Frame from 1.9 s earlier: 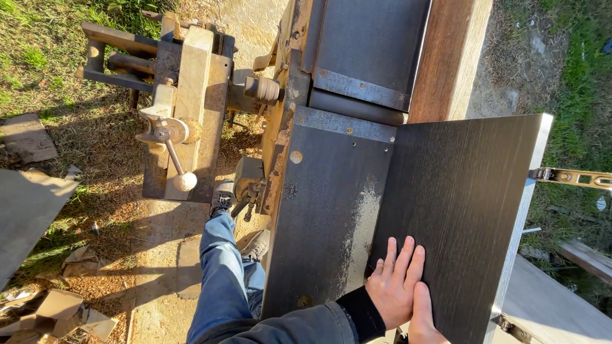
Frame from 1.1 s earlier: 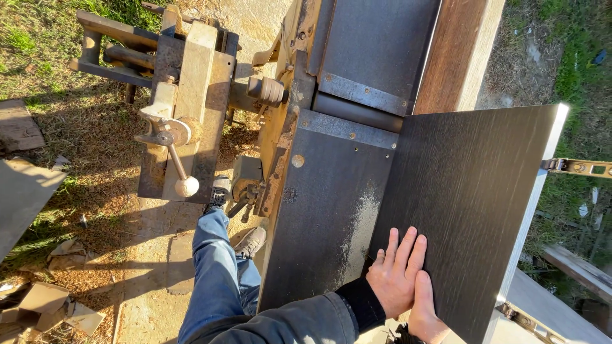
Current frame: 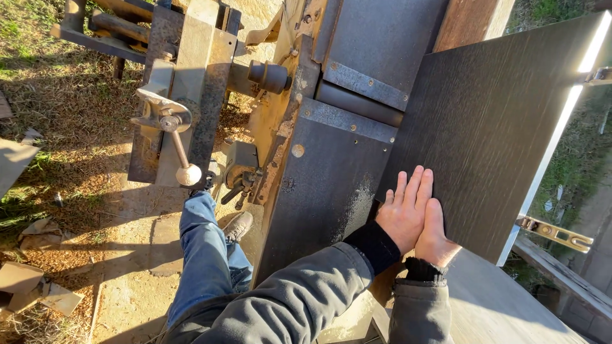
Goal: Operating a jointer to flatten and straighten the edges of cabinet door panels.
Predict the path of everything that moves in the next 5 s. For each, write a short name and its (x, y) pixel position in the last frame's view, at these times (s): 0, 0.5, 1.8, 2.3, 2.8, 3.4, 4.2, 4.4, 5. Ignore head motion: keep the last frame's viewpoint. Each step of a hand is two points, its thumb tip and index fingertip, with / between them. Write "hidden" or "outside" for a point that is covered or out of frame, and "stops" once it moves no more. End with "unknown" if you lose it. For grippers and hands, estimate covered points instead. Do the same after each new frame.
dark cabinet door panel with hinges: (483, 141) (494, 108) (504, 57) (502, 44) (503, 39) (506, 35) (508, 28) (514, 28) (594, 227)
left hand: (428, 207)/(426, 172) (437, 179)/(434, 143) (461, 141)/(457, 102) (463, 133)/(458, 94) (464, 128)/(460, 89) (468, 123)/(462, 84) (470, 119)/(464, 81) (476, 117)/(471, 79) outside/(583, 323)
right hand: (429, 204)/(454, 192) (441, 174)/(465, 163) (468, 131)/(497, 117) (466, 124)/(470, 107) (469, 116)/(459, 94) (471, 113)/(474, 93) (473, 109)/(476, 90) (484, 108)/(508, 96) (547, 325)/(518, 283)

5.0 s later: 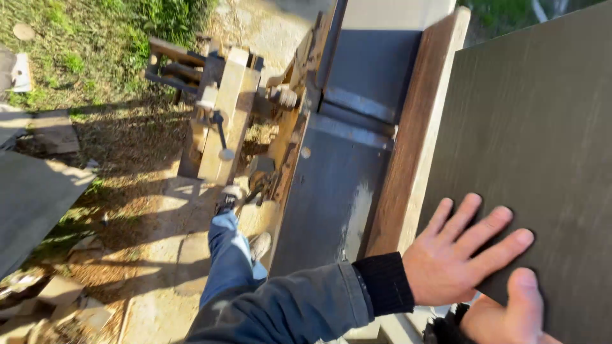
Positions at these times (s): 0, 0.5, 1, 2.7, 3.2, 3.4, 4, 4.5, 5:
dark cabinet door panel with hinges: (535, 177) (439, 224) (433, 217) (444, 204) (445, 204) (446, 203) (407, 251) (348, 278) (417, 269)
left hand: (492, 276)/(519, 236) (405, 300)/(423, 263) (405, 273)/(409, 240) (412, 262)/(411, 232) (413, 262)/(413, 232) (413, 262)/(413, 231) (365, 321)/(370, 285) (290, 285)/(292, 271) (443, 243)/(455, 186)
right hand: (523, 276)/(499, 246) (417, 283)/(438, 276) (404, 270)/(431, 261) unknown

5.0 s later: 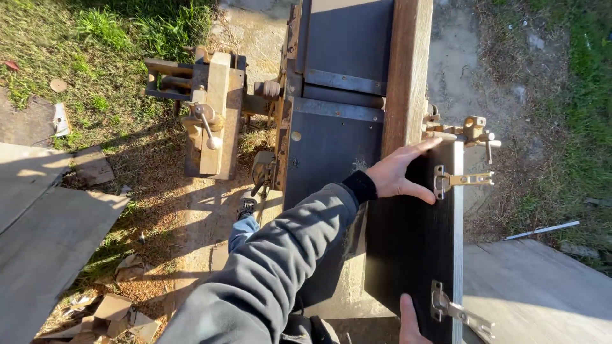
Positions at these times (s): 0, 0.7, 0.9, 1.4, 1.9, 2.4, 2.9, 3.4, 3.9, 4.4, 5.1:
dark cabinet door panel with hinges: (416, 234) (431, 194) (435, 192) (443, 182) (448, 176) (435, 147) (432, 117) (430, 92) (430, 68) (431, 48) (422, 32)
left hand: (430, 199)/(434, 140) (406, 256)/(393, 217) (401, 243)/(392, 209) (402, 231)/(394, 199) (406, 228)/(396, 195) (405, 210)/(394, 177) (406, 186)/(394, 154) (407, 164)/(395, 133) (416, 144)/(401, 111) (423, 123)/(405, 93) (426, 104)/(408, 75)
right hand: (390, 328)/(409, 314) (413, 269)/(402, 260) (414, 263)/(413, 249) (432, 254)/(422, 250) (429, 261)/(425, 251) (408, 214)/(423, 196) (407, 185)/(425, 169) (408, 162)/(428, 145) (413, 137)/(434, 120) (419, 117)/(431, 104) (416, 97)/(429, 82)

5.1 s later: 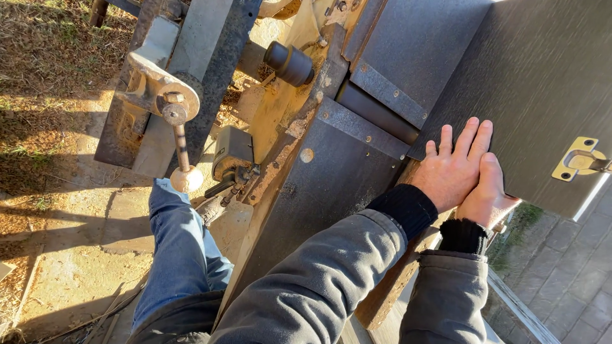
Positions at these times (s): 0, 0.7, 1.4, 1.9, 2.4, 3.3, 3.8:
dark cabinet door panel with hinges: (540, 84) (544, 73) (548, 67) (549, 64) (555, 63) outside outside
left hand: (483, 165)/(486, 123) (489, 160)/(491, 115) (492, 154)/(495, 110) (494, 150)/(496, 108) (501, 156)/(505, 111) outside (282, 334)/(282, 322)
right hand: (487, 161)/(502, 143) (492, 153)/(507, 140) (497, 147)/(508, 131) (499, 144)/(495, 123) (510, 147)/(535, 143) outside outside

